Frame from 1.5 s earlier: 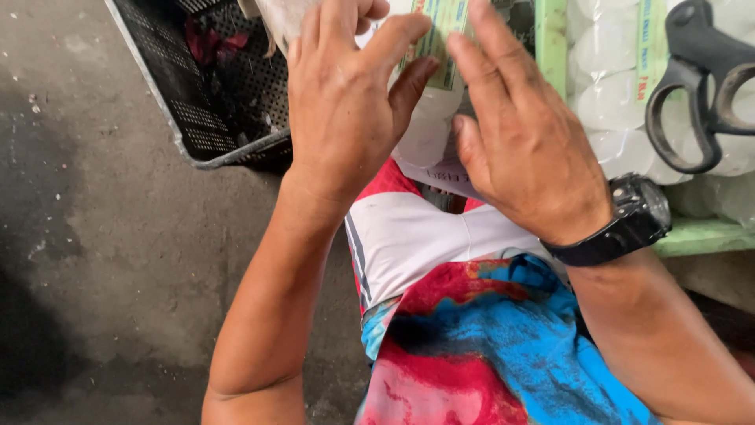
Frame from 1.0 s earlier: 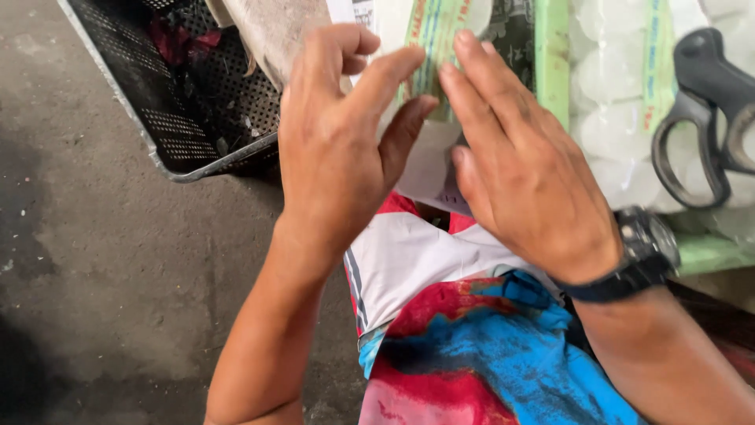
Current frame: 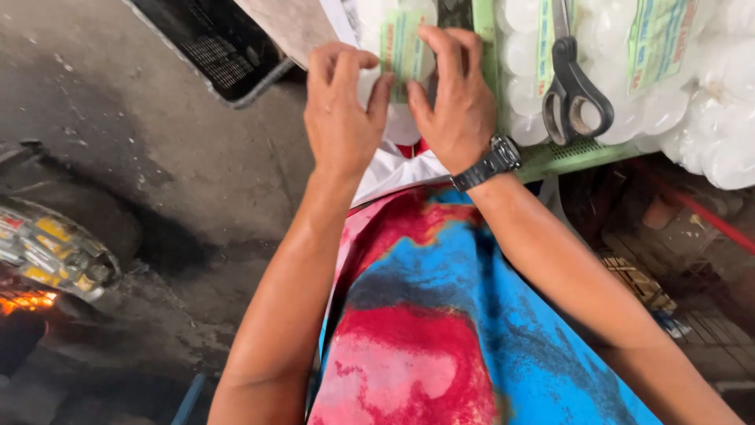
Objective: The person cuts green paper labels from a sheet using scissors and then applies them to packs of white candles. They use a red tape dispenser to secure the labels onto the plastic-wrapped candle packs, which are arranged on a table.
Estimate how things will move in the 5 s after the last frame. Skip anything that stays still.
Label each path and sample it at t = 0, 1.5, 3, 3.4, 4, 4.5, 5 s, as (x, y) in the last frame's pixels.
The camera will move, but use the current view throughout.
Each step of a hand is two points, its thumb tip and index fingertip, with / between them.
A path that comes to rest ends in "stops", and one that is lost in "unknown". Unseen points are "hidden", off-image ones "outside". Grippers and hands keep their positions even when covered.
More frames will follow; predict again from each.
small wrapped pack of white candles: (398, 53) (383, 34) (384, 37) (387, 38) (385, 36) (385, 33) (406, 29)
left hand: (385, 71)/(371, 62) (377, 54)/(344, 58) (388, 48)/(345, 49) (390, 47)/(345, 46) (390, 49)/(345, 45) outside outside
right hand: (417, 78)/(422, 27) (409, 66)/(405, 24) (413, 68)/(432, 15) (412, 52)/(433, 25) (402, 72)/(407, 27) (402, 75)/(411, 26) (418, 71)/(427, 17)

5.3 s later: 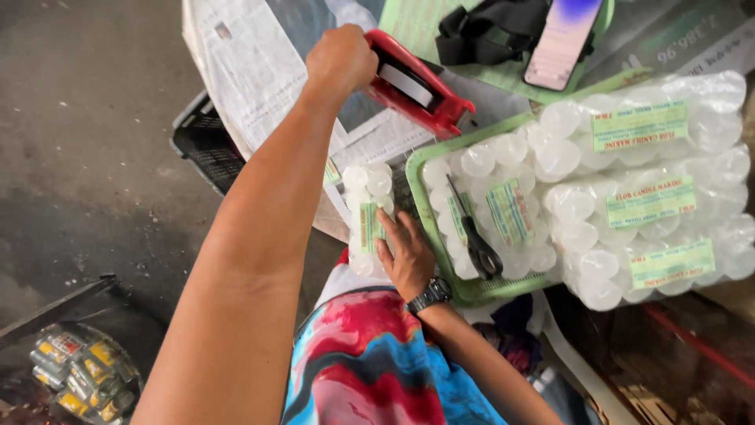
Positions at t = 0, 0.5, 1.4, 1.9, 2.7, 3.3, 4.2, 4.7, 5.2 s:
small wrapped pack of white candles: (370, 218) (371, 218) (359, 223) stops
red tape dispenser: (415, 85) (334, 60) (309, 72) (300, 93) (300, 93) (300, 93) hidden hidden hidden
left hand: (358, 58)/(358, 57) outside/(326, 5) (286, 88)/(285, 106) (294, 88)/(286, 107) (296, 131)/(294, 142) (326, 211)/(330, 211) (357, 207)/(362, 203) (361, 207)/(361, 203) (362, 202)/(340, 192)
right hand: (378, 238)/(380, 213) (379, 238)/(379, 213) (366, 241)/(369, 216) stops

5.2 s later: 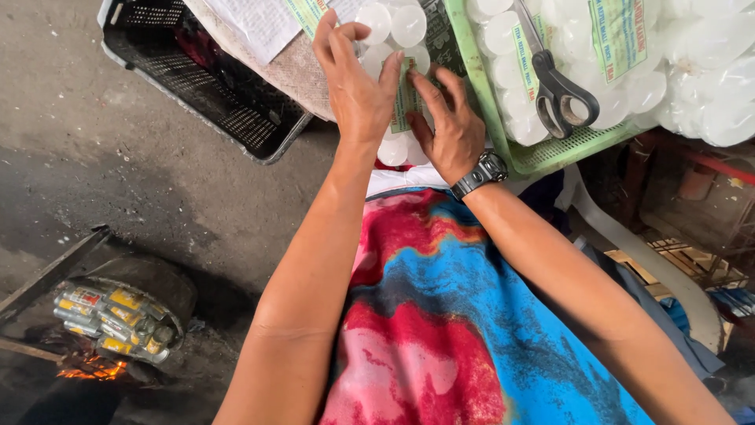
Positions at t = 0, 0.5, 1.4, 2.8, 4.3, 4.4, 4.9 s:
left hand: (398, 52)/(368, 39) (400, 31)/outside (396, 131)/(394, 92) (409, 174)/(411, 133) (407, 137)/(393, 90) (408, 136)/(391, 92) (401, 171)/(400, 126)
right hand: (411, 108)/(414, 75) (414, 108)/(412, 75) (430, 132)/(434, 85) (432, 138)/(420, 100) (414, 131)/(395, 66) (417, 129)/(393, 61) (435, 153)/(431, 112)

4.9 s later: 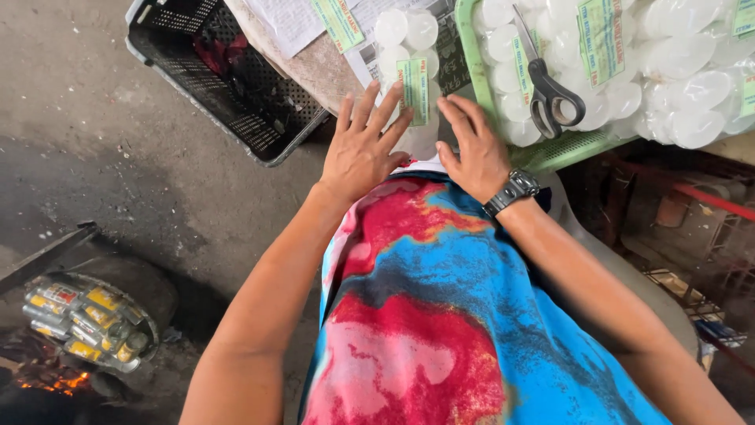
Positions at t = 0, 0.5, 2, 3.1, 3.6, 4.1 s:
left hand: (407, 157)/(411, 112) (413, 164)/(419, 118) outside outside (403, 127)/(398, 133) (417, 125)/(411, 132)
right hand: (440, 141)/(440, 100) (436, 152)/(426, 118) (440, 155)/(428, 120) (439, 159)/(423, 118) (439, 158)/(425, 120) (446, 155)/(428, 120)

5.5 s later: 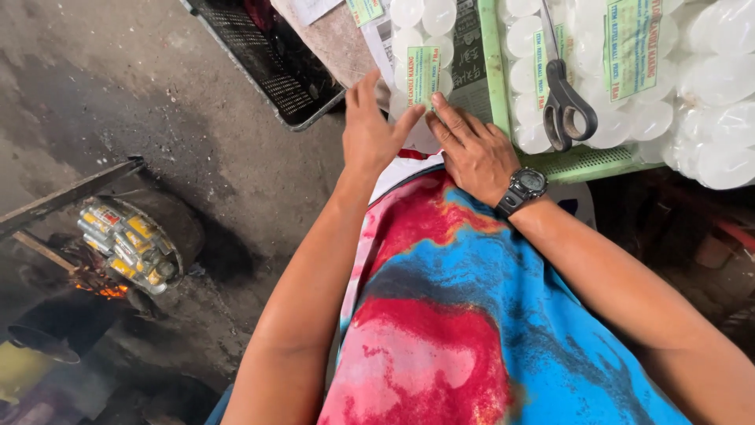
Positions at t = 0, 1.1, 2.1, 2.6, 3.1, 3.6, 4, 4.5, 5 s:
left hand: (420, 107)/(375, 72) outside outside outside (408, 77)/(402, 82) (411, 86)/(410, 82) (407, 79)/(402, 80) (404, 78)/(398, 81) (404, 79)/(394, 80)
right hand: (450, 146)/(429, 113) (417, 119)/(414, 67) (377, 7)/outside outside (438, 77)/(446, 65) (447, 80)/(443, 81) (444, 78)/(443, 75) (443, 82)/(447, 83) (442, 83)/(451, 83)

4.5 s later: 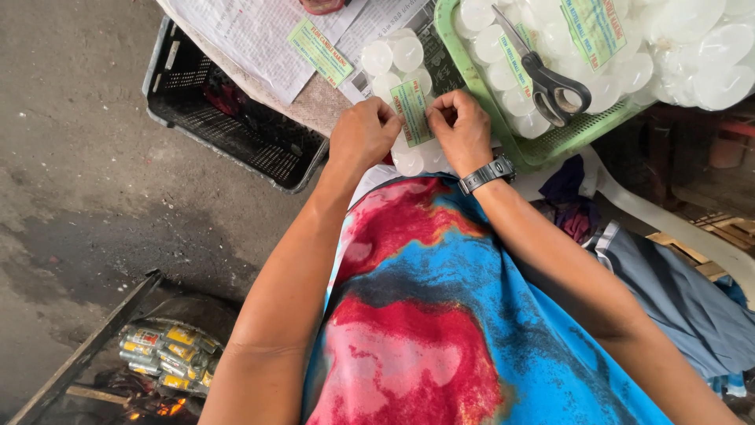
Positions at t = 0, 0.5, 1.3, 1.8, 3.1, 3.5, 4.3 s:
left hand: (400, 121)/(393, 125) (398, 120)/(388, 125) (400, 124)/(373, 127) (403, 115)/(387, 125) (402, 111)/(379, 131) (401, 104)/(380, 128) (369, 132)/(384, 102)
right hand: (431, 110)/(435, 109) (430, 109)/(438, 107) (442, 119)/(449, 92) (431, 102)/(436, 98) (443, 116)/(444, 96) (427, 143)/(438, 103) (404, 169)/(402, 119)

